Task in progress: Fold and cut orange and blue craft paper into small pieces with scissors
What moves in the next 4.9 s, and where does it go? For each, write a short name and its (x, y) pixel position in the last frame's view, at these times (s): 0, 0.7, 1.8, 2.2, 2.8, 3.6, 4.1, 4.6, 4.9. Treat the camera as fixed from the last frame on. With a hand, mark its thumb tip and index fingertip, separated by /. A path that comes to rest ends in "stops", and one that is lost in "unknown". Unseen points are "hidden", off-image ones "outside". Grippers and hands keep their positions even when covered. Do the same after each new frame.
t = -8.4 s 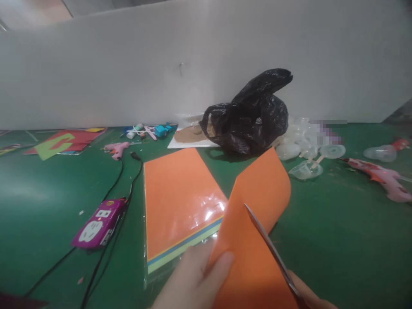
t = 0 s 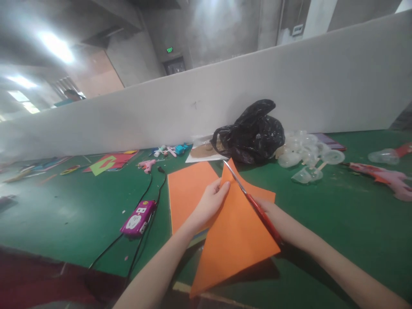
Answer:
orange paper sheet: (233, 233) (227, 220) (225, 215) (228, 218) (238, 212) (243, 193) (248, 193) (255, 208) (257, 210)
red and yellow handled scissors: (254, 203) (263, 192) (289, 188) (281, 186) (295, 203) stops
orange paper strip: (256, 189) (269, 194) stops
left hand: (231, 182)/(235, 189) (214, 173)/(221, 181) (214, 173)/(225, 181) (214, 176)/(223, 181) (219, 176)/(219, 178) (229, 188)/(230, 181) (224, 189)/(217, 174) (240, 209)/(252, 206) (251, 217)/(255, 212)
right hand: (243, 200)/(232, 205) (257, 192)/(266, 200) (288, 191)/(294, 198) (275, 175)/(271, 185) (254, 197)/(268, 207) (262, 185)/(272, 196) (277, 185)/(277, 183) (280, 192)/(276, 190) (279, 189)/(276, 179)

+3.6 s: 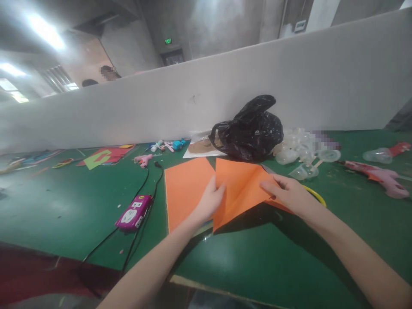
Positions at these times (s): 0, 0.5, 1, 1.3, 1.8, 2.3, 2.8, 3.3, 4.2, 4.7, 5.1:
orange paper sheet: (239, 189) (245, 189) (251, 204) (254, 206) (255, 203) (246, 200) (255, 177) (249, 189) (264, 248) (264, 249) (265, 256)
left hand: (226, 184)/(228, 177) (221, 184)/(215, 170) (237, 204)/(249, 202) (247, 212)/(251, 207) (250, 214)/(253, 207) (233, 182)/(243, 195) (213, 171)/(229, 173) (231, 204)/(233, 199) (228, 253)/(216, 220) (229, 250)/(232, 232) (233, 258)/(234, 239)
right hand: (259, 181)/(268, 192) (274, 182)/(273, 180) (277, 189)/(273, 186) (276, 185)/(272, 175) unknown

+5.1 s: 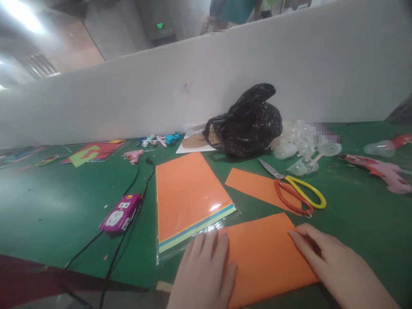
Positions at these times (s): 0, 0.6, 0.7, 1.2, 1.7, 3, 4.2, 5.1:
left hand: (226, 261)/(228, 240) (227, 254)/(229, 233) (226, 252)/(228, 229) (229, 254)/(228, 229) (227, 256)/(230, 239) (226, 250)/(229, 242) (225, 256)/(231, 245) (225, 255)/(231, 242)
right hand: (292, 235)/(296, 248) (293, 232)/(287, 230) (295, 231)/(287, 229) (291, 229)/(288, 229) (291, 231)/(288, 232) (288, 228)/(290, 236) (299, 246)/(301, 241) (297, 233)/(296, 209)

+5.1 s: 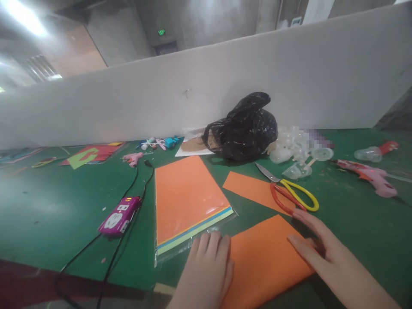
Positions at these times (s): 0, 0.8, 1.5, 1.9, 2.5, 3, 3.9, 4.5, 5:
orange paper sheet: (264, 262) (250, 209) (239, 198) (242, 199) (243, 200) (243, 200) (243, 201) (244, 202) (244, 205)
left hand: (223, 257)/(228, 245) (221, 202)/(216, 209) (218, 189)/(216, 191) (219, 190)/(216, 193) (218, 192)/(216, 193) (219, 192)/(216, 194) (219, 193)/(216, 196) (217, 190)/(219, 194) (219, 195)/(218, 200)
right hand: (292, 235)/(291, 212) (281, 186)/(273, 171) (262, 185)/(257, 180) (264, 180)/(260, 182) (263, 180)/(260, 184) (264, 179)/(262, 182) stops

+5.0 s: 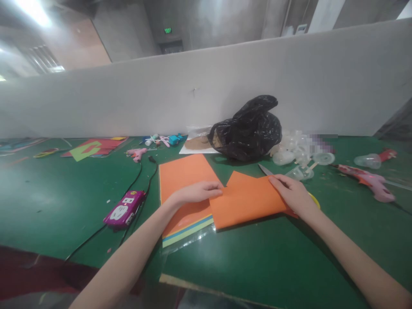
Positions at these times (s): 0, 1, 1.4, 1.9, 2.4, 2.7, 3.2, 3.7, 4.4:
orange paper sheet: (247, 203) (248, 203) (248, 204) (247, 210) (244, 223) (244, 217) (241, 198) (245, 196) (241, 193)
left hand: (224, 192)/(222, 197) (225, 194)/(220, 197) (225, 194)/(222, 197) (226, 202)/(223, 204) (245, 208)/(243, 209) (245, 205)/(242, 210) (238, 190)/(241, 195) (240, 189)/(245, 189) (235, 185)/(240, 184)
right hand: (270, 178)/(267, 183) (271, 177)/(267, 183) (272, 177)/(268, 183) (270, 179)/(266, 184) (265, 181)/(262, 188) (268, 179)/(264, 185) (268, 179)/(264, 184) (252, 193)/(248, 191) (259, 186)/(259, 193)

